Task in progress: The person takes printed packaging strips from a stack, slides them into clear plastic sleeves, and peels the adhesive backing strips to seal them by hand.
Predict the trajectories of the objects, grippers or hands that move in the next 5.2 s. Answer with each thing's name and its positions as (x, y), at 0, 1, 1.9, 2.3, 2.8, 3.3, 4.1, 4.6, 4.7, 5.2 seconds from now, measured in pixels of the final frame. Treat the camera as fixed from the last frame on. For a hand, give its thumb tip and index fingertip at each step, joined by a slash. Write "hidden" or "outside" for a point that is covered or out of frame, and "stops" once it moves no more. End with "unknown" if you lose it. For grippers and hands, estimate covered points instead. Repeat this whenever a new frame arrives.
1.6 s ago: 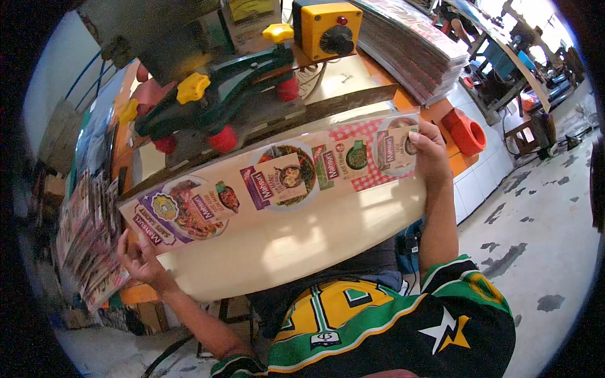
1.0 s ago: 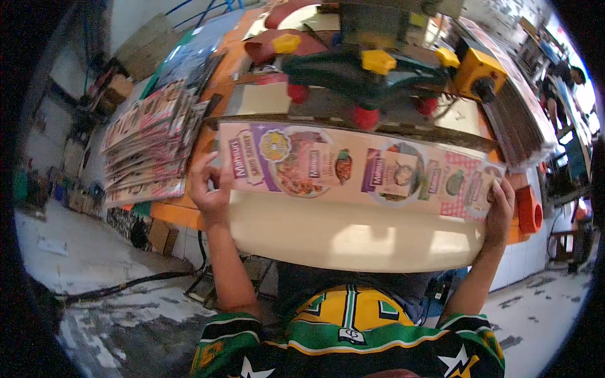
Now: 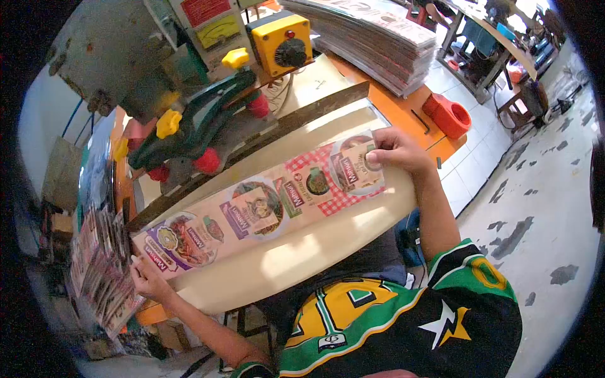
printed packaging strip in clear sleeve: (260, 205) (269, 247) (259, 240) (260, 245) (261, 246) (259, 252) (259, 253) (256, 251) (255, 249) (274, 256)
left hand: (135, 260)/(140, 257) (375, 209)/(368, 175) (372, 197)/(369, 193) (380, 207)/(363, 192) (367, 219)/(370, 202) (375, 221)/(377, 209) (366, 229)/(371, 214) (355, 220)/(355, 216) (344, 226)/(340, 218) (196, 317)/(225, 308)
right hand: (368, 158)/(372, 160) (365, 212)/(347, 201) (345, 215)/(336, 205) (351, 221)/(340, 213) (352, 222)/(349, 221) (352, 231)/(346, 225) (347, 239)/(345, 230) (346, 238)/(336, 230) (346, 239)/(336, 230) (356, 252)/(340, 246)

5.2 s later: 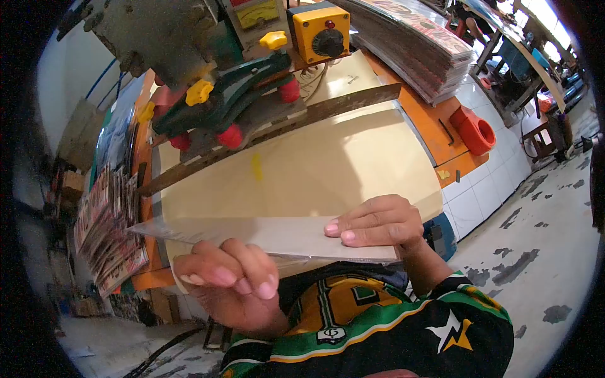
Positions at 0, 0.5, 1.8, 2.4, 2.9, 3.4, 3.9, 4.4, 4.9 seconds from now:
printed packaging strip in clear sleeve: (279, 236) (282, 225) (367, 175) (334, 184) (281, 205) (270, 260) (276, 223) (274, 252) (292, 263)
thin clear peel-off strip: (222, 265) (127, 250) hidden hidden hidden (132, 256) (152, 252) (142, 258) (157, 293)
left hand: (189, 281)/(219, 278) (102, 263)/(107, 259) (165, 232)/(172, 221) (198, 207)/(203, 211) (138, 217)/(142, 215) (116, 256)/(123, 251) (141, 249)/(147, 248) (127, 254)/(136, 255) (122, 295)/(125, 292)
right hand: (361, 246)/(346, 238) (442, 193)/(423, 187) (488, 118)/(474, 111) (483, 123)/(471, 114) (426, 169)/(402, 160) (384, 264)/(367, 250) (425, 200)/(406, 186) (403, 245)/(380, 233) (423, 247)/(405, 233)

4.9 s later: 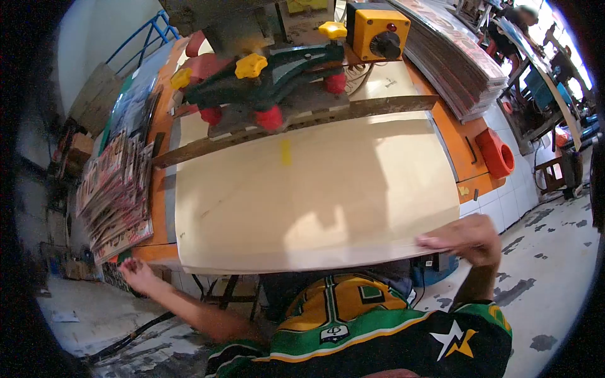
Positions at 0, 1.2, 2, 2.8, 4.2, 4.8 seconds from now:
printed packaging strip in clear sleeve: (317, 257) (294, 185) (203, 234) (75, 179) (104, 178) (96, 174)
left hand: (119, 266)/(122, 262) (140, 289)/(133, 292) (222, 273)/(203, 247) (72, 199)/(75, 195) (91, 194)/(86, 192) (102, 227)/(103, 217)
right hand: (446, 257)/(431, 241) (449, 156)/(437, 152) (351, 214)/(338, 203) (337, 218)/(326, 216) (370, 226)/(357, 224) (508, 77)/(511, 80)

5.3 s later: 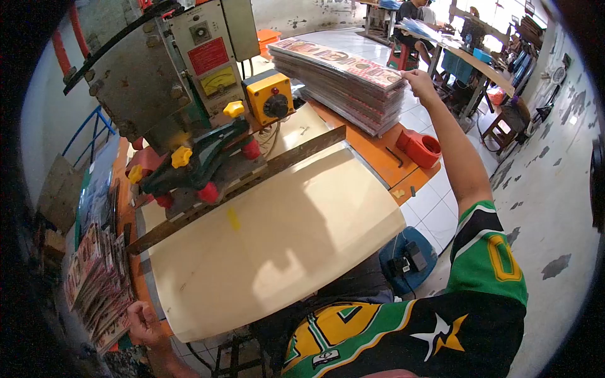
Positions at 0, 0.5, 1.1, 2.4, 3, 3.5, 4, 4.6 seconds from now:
printed packaging strip in clear sleeve: (338, 59) (338, 59) (338, 59) (328, 57) (332, 55) (331, 56) (342, 67) (348, 67)
left hand: (143, 306)/(145, 306) (205, 284)/(202, 284) (216, 276)/(217, 282) stops
right hand: (401, 72)/(404, 79) (402, 70)/(406, 75) (405, 63)/(406, 68) (375, 85)/(384, 82) (380, 83)/(371, 73) (388, 81)/(378, 69) (414, 82)/(424, 84) (426, 84)/(419, 83)

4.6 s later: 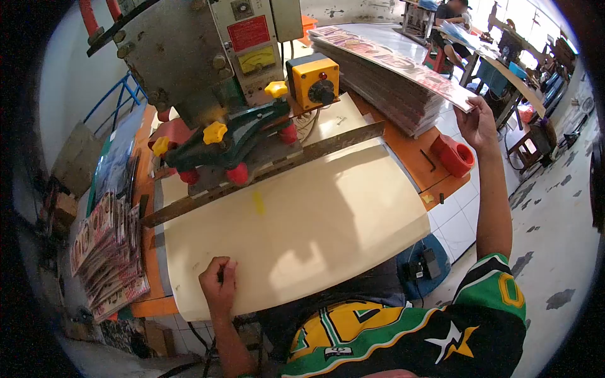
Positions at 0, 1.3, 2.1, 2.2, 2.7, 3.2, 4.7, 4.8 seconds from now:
printed packaging strip in clear sleeve: (392, 62) (401, 196) (295, 227) (294, 227) (293, 229) (291, 232) (286, 205) (286, 205)
left hand: (231, 261)/(233, 266) (201, 279)/(225, 246) (147, 261)/(156, 252) (145, 261)/(156, 258) (149, 259)/(156, 254) (167, 275)/(171, 274) (181, 229)/(179, 222) (180, 230)/(179, 224)
right hand: (470, 93)/(462, 91) (507, 161)/(497, 149) (391, 158)/(370, 146) (391, 154)/(371, 146) (385, 168)/(372, 157) (397, 189)/(392, 186) (362, 159)/(362, 154) (363, 159)/(362, 154)

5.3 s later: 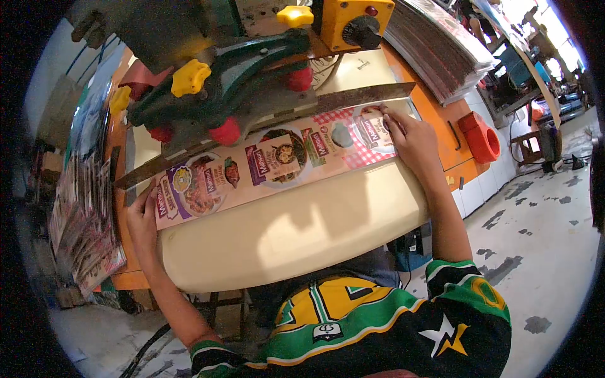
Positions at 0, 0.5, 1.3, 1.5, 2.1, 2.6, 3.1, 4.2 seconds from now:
printed packaging strip in clear sleeve: (279, 159) (269, 162) (258, 165) (259, 165) (273, 159) (275, 160) (271, 162) (276, 163)
left hand: (155, 194)/(153, 186) (153, 194)/(152, 184) (153, 192)/(152, 184) (153, 191)/(153, 184) (154, 193)/(152, 180) (155, 193)/(152, 183) (154, 193)/(153, 183) (157, 218)/(156, 208)
right hand: (387, 120)/(387, 114) (387, 119)/(385, 110) (386, 117)/(387, 111) (387, 117)/(387, 112) (390, 120)/(390, 113) (387, 119)/(386, 113) (386, 118)/(385, 111) (396, 133)/(395, 128)

